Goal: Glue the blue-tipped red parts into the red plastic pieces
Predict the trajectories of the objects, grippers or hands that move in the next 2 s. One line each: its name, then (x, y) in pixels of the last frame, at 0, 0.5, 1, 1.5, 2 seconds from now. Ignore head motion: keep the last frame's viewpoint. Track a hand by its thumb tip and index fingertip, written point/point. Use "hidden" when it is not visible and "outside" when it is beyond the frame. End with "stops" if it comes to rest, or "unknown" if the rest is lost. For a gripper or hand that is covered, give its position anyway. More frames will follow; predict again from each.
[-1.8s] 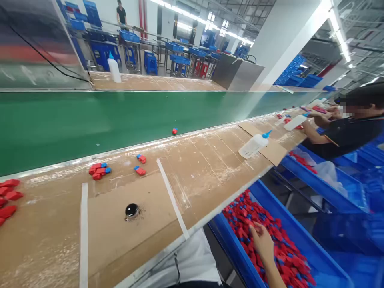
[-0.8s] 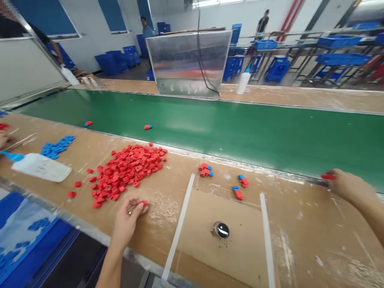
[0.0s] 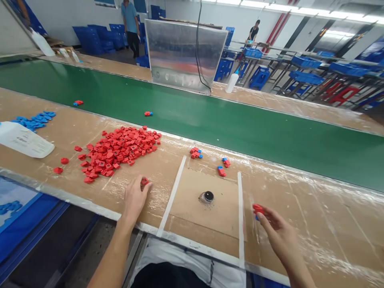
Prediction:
blue-tipped red part: (258, 210) (218, 200) (214, 200) stops
red plastic piece: (145, 182) (196, 206) (198, 208) stops
left hand: (151, 183)/(148, 183) (200, 211)/(199, 205) (204, 215)/(202, 210) (204, 215)/(202, 212) (203, 218)/(202, 210)
right hand: (257, 213)/(256, 206) (222, 205)/(222, 199) (219, 205)/(217, 199) stops

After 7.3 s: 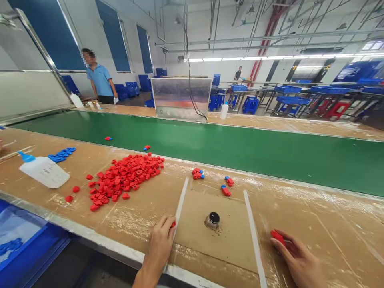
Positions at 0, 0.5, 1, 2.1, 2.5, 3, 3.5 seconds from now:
blue-tipped red part: (278, 238) (250, 224) (228, 221) (225, 219) (216, 230) (210, 237) (208, 244)
red plastic piece: (173, 225) (180, 222) (203, 235) (204, 237) (204, 237) (205, 240) (204, 244)
left hand: (172, 226)/(178, 220) (182, 225)/(182, 214) (206, 242)/(207, 234) (206, 243)/(208, 235) (206, 245)/(210, 237) (207, 245)/(212, 236) (205, 248)/(213, 243)
right hand: (274, 238)/(275, 232) (253, 228)/(250, 215) (229, 224)/(225, 219) (227, 223)/(223, 217) (220, 234)/(215, 227) (214, 241)/(209, 235) (213, 247)/(210, 251)

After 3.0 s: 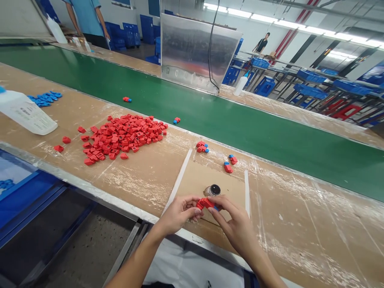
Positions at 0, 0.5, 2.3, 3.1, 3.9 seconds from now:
blue-tipped red part: (177, 121) (177, 121) (177, 121) (237, 137) (230, 187)
red plastic piece: hidden hidden (119, 158) (182, 182) (202, 204)
left hand: (202, 210)/(207, 203) (200, 212)/(206, 209) (124, 157)/(119, 158) (186, 186)/(185, 182) (206, 211)/(205, 206)
right hand: (211, 208)/(208, 202) (209, 212)/(205, 215) (235, 139)/(229, 140) (232, 152)/(230, 147) (227, 194)/(224, 188)

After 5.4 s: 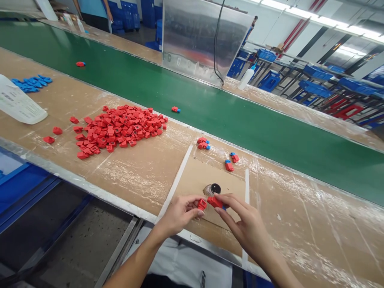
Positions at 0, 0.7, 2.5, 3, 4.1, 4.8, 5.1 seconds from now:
blue-tipped red part: (217, 202) (206, 208) hidden hidden hidden hidden hidden
blue-tipped red part: (176, 110) (176, 110) (176, 110) (205, 105) (235, 199) (227, 197) (225, 196)
red plastic piece: hidden hidden hidden (159, 168) (197, 200) stops
left hand: (204, 213)/(209, 201) (203, 213)/(211, 208) (152, 145)/(148, 149) (161, 169)/(161, 168) (200, 208)/(200, 202) (202, 211)/(201, 204) (201, 212)/(201, 203)
right hand: (220, 208)/(214, 198) (212, 213)/(205, 210) (225, 133)/(224, 131) (204, 128)/(205, 128) (227, 195)/(224, 191) stops

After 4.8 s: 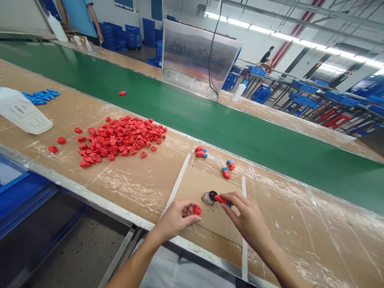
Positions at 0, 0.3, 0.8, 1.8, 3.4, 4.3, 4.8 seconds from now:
blue-tipped red part: (222, 200) (222, 198) (206, 210) (198, 215) hidden hidden hidden
blue-tipped red part: (226, 173) (226, 173) (226, 173) (226, 173) (226, 173) (237, 189) (243, 199)
red plastic piece: hidden hidden hidden hidden (151, 168) (196, 205) (195, 206)
left hand: (201, 219)/(200, 212) (200, 220)/(200, 211) (200, 218)/(203, 213) (198, 219)/(203, 221) (157, 171)/(152, 170) (198, 208)/(199, 203) (200, 212)/(199, 207)
right hand: (224, 202)/(220, 198) (223, 201)/(221, 195) (210, 215)/(206, 207) (206, 221)/(199, 219) (281, 214)/(274, 211) (255, 207)/(244, 205) (244, 201)/(238, 199)

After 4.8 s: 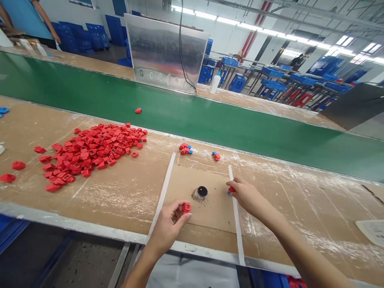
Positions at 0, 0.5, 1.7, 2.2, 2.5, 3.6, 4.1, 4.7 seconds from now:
blue-tipped red part: (232, 190) (222, 190) (211, 192) (196, 210) (194, 212) hidden hidden hidden
left hand: (190, 213)/(190, 208) (192, 216)/(192, 210) (193, 219)/(193, 211) (192, 220)/(196, 210) (192, 221)/(196, 215) (173, 208)/(175, 194) (138, 154)/(131, 154) (144, 186)/(140, 184)
right hand: (233, 191)/(228, 190) (223, 191)/(219, 186) (212, 194)/(211, 189) (200, 214)/(197, 206) (198, 216)/(195, 209) unknown

